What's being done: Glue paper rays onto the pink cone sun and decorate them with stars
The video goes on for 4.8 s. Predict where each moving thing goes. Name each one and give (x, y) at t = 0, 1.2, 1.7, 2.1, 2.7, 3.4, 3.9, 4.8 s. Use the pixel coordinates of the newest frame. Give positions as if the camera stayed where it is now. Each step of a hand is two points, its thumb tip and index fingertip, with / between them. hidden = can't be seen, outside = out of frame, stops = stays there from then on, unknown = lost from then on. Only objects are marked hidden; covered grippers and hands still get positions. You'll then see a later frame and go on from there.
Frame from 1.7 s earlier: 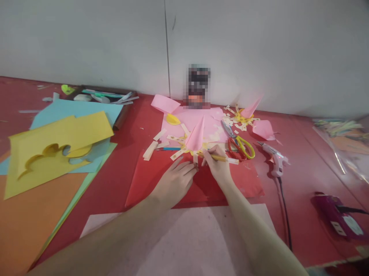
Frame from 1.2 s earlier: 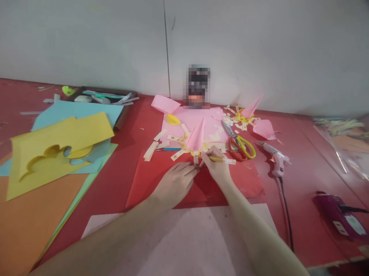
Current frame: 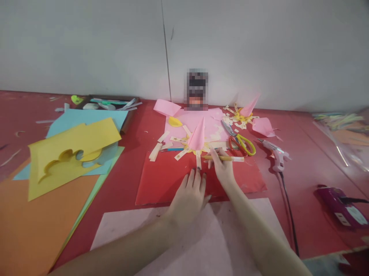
right hand: (213, 149)/(212, 157) (206, 154)/(211, 163) stops

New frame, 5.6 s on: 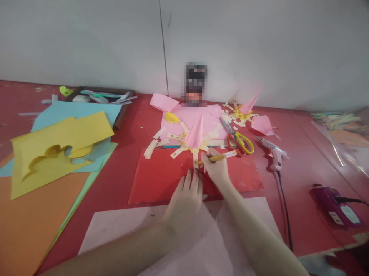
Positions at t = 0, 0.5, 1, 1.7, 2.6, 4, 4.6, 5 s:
yellow marker pen: (218, 158) (218, 158) (218, 158) (217, 158) (221, 155) (234, 152) (230, 153) (226, 148)
left hand: (202, 192)/(200, 176) (202, 192)/(200, 176) (202, 192)/(200, 176) (202, 192)/(200, 176) (200, 181)/(198, 177) (202, 125)/(200, 114) (192, 173)/(198, 161) (195, 174)/(199, 162)
right hand: (202, 154)/(208, 163) (203, 153)/(208, 162) (203, 153)/(208, 162) (201, 153)/(207, 163) (207, 149)/(211, 158) (219, 143)/(221, 153) (216, 144)/(217, 154) (212, 142)/(213, 152)

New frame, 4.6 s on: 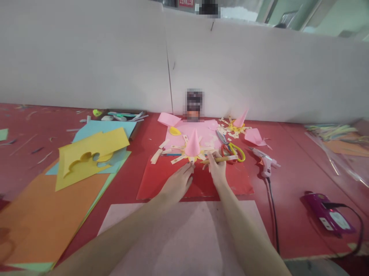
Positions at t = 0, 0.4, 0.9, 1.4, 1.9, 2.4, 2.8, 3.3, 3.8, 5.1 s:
yellow marker pen: (221, 159) (218, 156) (215, 160) (212, 161) (211, 161) (210, 161) (211, 162) (211, 161) (210, 161) (217, 160)
left hand: (190, 177)/(196, 167) (192, 178)/(197, 169) (192, 183)/(195, 174) (192, 183)/(195, 174) (192, 183)/(195, 174) (192, 183)/(196, 173) (192, 183)/(196, 173) (192, 183)/(196, 173) (192, 183)/(196, 173) (189, 181)/(193, 176)
right hand: (209, 152)/(211, 161) (207, 151)/(208, 159) (204, 153)/(207, 161) (199, 155)/(203, 160) (199, 156)/(203, 161) (199, 156)/(202, 161) (200, 156)/(204, 163) (200, 156)/(205, 163) (200, 156)/(205, 163) (209, 152)/(208, 159)

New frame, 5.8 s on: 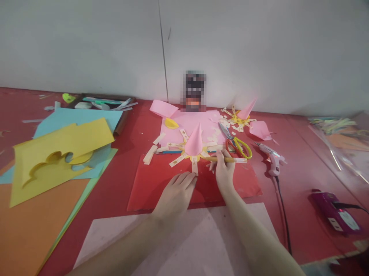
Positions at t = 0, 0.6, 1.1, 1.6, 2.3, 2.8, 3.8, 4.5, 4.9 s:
yellow marker pen: (226, 159) (225, 159) (220, 160) stops
right hand: (218, 150)/(215, 158) (218, 149)/(214, 157) (209, 151)/(211, 162) (202, 155)/(208, 165) stops

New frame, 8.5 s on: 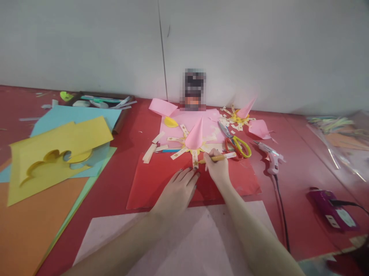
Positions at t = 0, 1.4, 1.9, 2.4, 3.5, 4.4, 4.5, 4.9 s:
yellow marker pen: (218, 158) (224, 159) (219, 161) (215, 162) (212, 170) (215, 166) stops
left hand: (193, 187)/(200, 176) (185, 175)/(193, 168) (177, 164)/(182, 156) (176, 164)/(181, 152) (182, 168)/(186, 162) (182, 168)/(186, 158) (181, 168)/(185, 158) (187, 172)/(192, 163)
right hand: (205, 154)/(210, 163) (217, 151)/(217, 146) unknown

